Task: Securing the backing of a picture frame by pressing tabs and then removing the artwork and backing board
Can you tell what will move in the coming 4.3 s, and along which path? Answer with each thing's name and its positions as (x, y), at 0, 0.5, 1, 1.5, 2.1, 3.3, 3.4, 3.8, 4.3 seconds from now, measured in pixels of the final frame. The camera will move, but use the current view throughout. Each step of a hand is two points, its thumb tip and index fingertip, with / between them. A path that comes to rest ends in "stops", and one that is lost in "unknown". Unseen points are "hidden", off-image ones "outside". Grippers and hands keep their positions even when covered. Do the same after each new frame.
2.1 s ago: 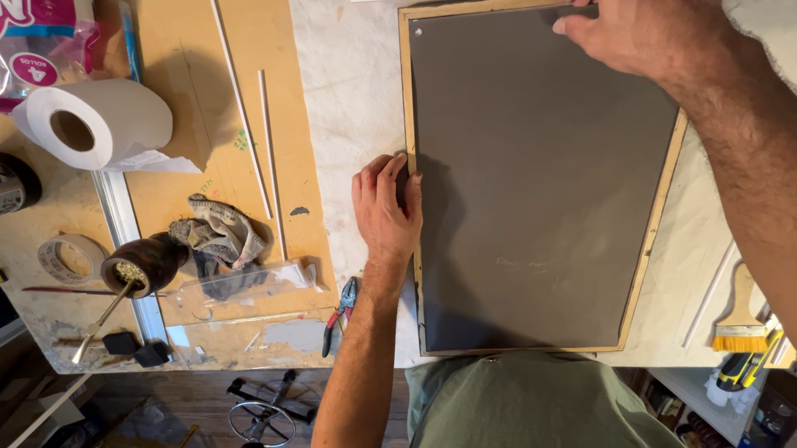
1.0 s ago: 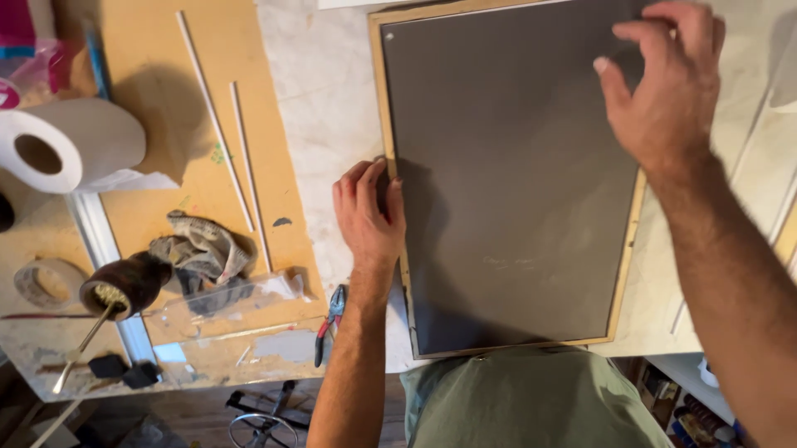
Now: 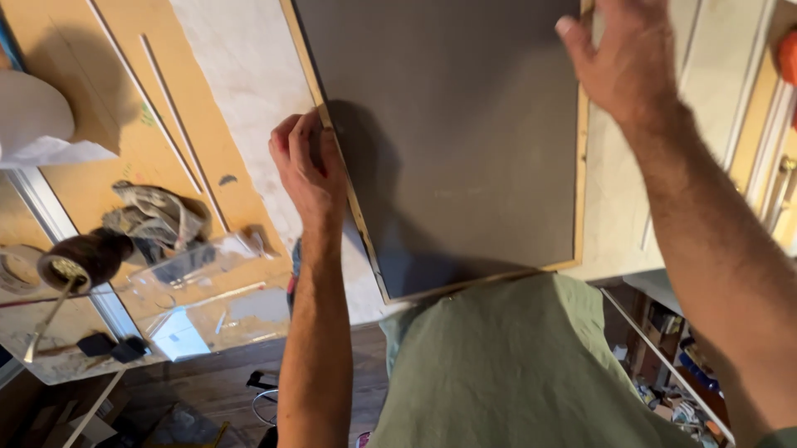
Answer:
wooden picture frame: (451, 118) (459, 154) (458, 153) (459, 152) (459, 156) (456, 147) stops
dark gray art print with colorful illustration: (451, 118) (454, 143) (454, 137) (455, 136) (455, 140) (453, 133) stops
left hand: (323, 134)/(313, 112) (376, 263)/(366, 247) (387, 299)/(379, 287) (393, 309)/(392, 306) (387, 306)/(374, 296) (380, 286)/(359, 270) (380, 280)/(357, 263) stops
right hand: (562, 23)/(587, 3) (562, 239)/(570, 214) (571, 278)/(569, 260) (575, 278)/(568, 263) (577, 273)/(581, 253) (573, 247)/(588, 223) (568, 253)/(584, 228) stops

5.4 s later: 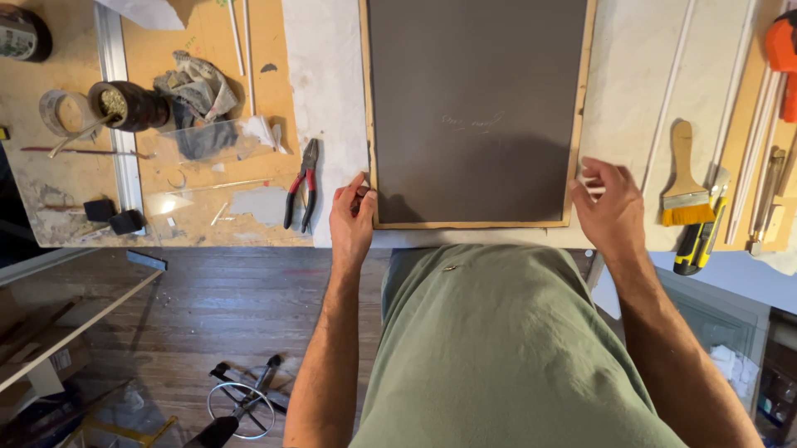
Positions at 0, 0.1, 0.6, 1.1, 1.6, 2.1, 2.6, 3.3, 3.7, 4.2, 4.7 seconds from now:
wooden picture frame: (476, 75) (477, 74) (476, 76) (486, 75) (697, 144) outside (791, 131) (730, 133) (716, 138) (728, 151) (730, 156)
dark gray art print with colorful illustration: (476, 75) (477, 74) (476, 76) (486, 75) (706, 145) hidden hidden hidden hidden (739, 153) (742, 152)
left hand: (372, 193)/(361, 176) (373, 193)/(362, 176) (375, 173)/(368, 158) (373, 174)/(368, 164) (641, 227)/(678, 200) outside outside (768, 239)/(784, 222) (743, 238)/(754, 226) (677, 234)/(711, 198) (677, 228)/(714, 194)
right hand: (574, 183)/(586, 162) (558, 171)/(566, 150) (560, 177)/(579, 148) (569, 173)/(585, 147) (611, 147)/(616, 129) outside (770, 89)/outside (708, 94)/(733, 88) (690, 101)/(717, 95) (647, 241)/(669, 232) (683, 323)/(700, 314)

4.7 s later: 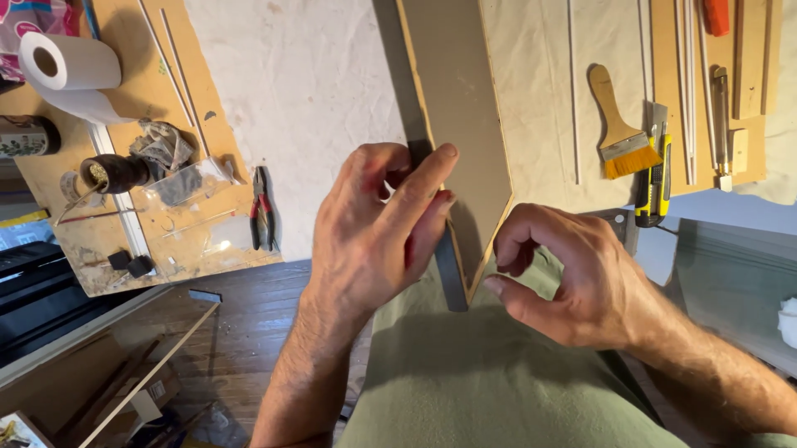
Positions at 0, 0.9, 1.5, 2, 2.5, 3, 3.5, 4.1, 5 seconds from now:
wooden picture frame: (455, 112) (465, 98) (467, 100) (467, 99) (471, 93) (473, 94) (474, 92) (439, 94) (390, 72)
dark gray art print with colorful illustration: (463, 106) (475, 96) (474, 99) (474, 98) (466, 95) (473, 95) (467, 101) (486, 119) (576, 9)
left hand: (441, 190)/(448, 151) (475, 185)/(477, 144) (476, 186)/(476, 142) (473, 183)/(470, 142) (480, 181)/(477, 143) (483, 181)/(479, 141) (482, 182)/(477, 141) (412, 184)/(406, 142) (294, 180)/(305, 178)
right hand: (494, 279)/(509, 267) (508, 265)/(532, 248) (503, 272)/(520, 250) (539, 269)/(539, 250) (516, 258)/(523, 234) (508, 248)/(516, 229) (546, 252)/(503, 238) (548, 212)/(566, 228) (725, 177)/(735, 175)

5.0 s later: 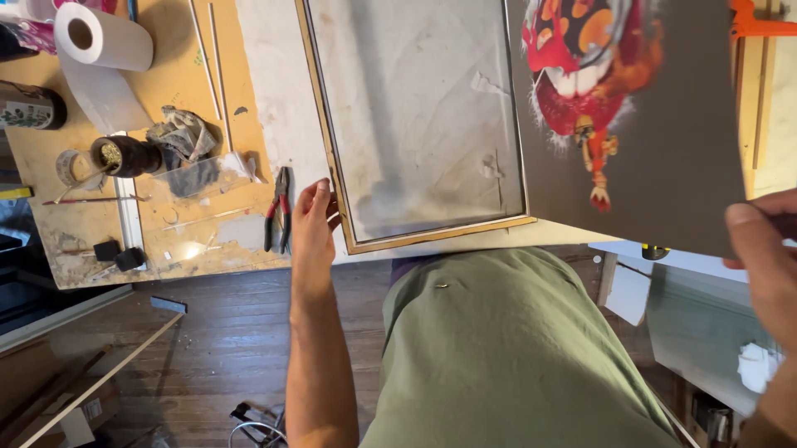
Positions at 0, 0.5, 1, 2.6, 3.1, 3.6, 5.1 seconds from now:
wooden picture frame: (417, 93) (418, 96) (412, 99) (430, 83) stops
dark gray art print with colorful illustration: (616, 56) (656, 55) (646, 75) hidden (603, 90) (463, 71) (428, 66)
left hand: (322, 182)/(330, 182) (322, 182)/(326, 186) (333, 190)/(332, 190) (378, 73)/(439, 71) (465, 52)/(484, 49) (300, 104)/(302, 109) outside
right hand: (743, 213)/(748, 212) (783, 200)/(786, 195) (768, 202)/(776, 212) unknown

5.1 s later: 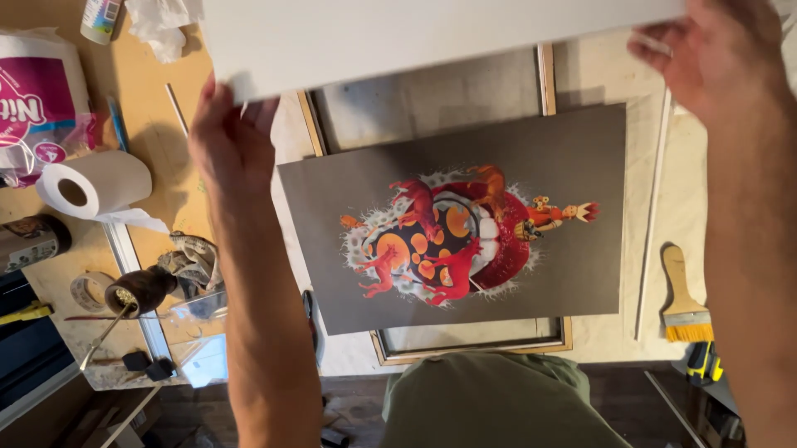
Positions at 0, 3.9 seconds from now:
white backing board: (442, 25) (432, 206)
left hand: (229, 90)/(228, 73) (195, 397)/(198, 383)
right hand: outside (550, 231)/(544, 221)

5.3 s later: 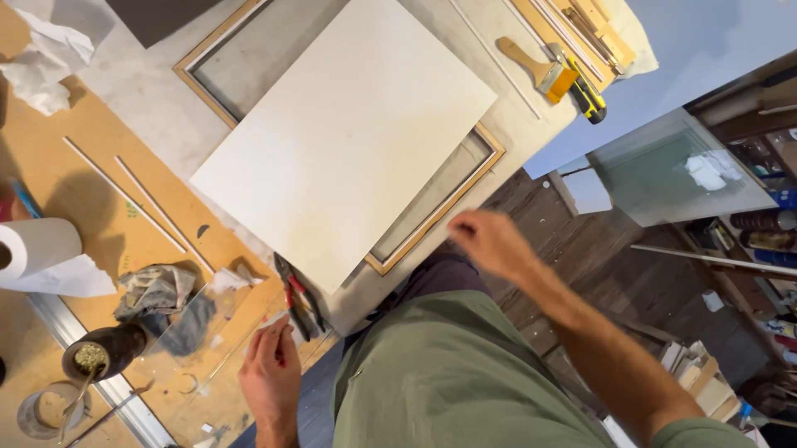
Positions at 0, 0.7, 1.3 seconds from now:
left hand: (287, 331)/(285, 320) (196, 435)/(183, 430) (100, 376)/(53, 344)
right hand: (449, 233)/(446, 232) (411, 205)/(412, 205) (388, 370)/(387, 362)

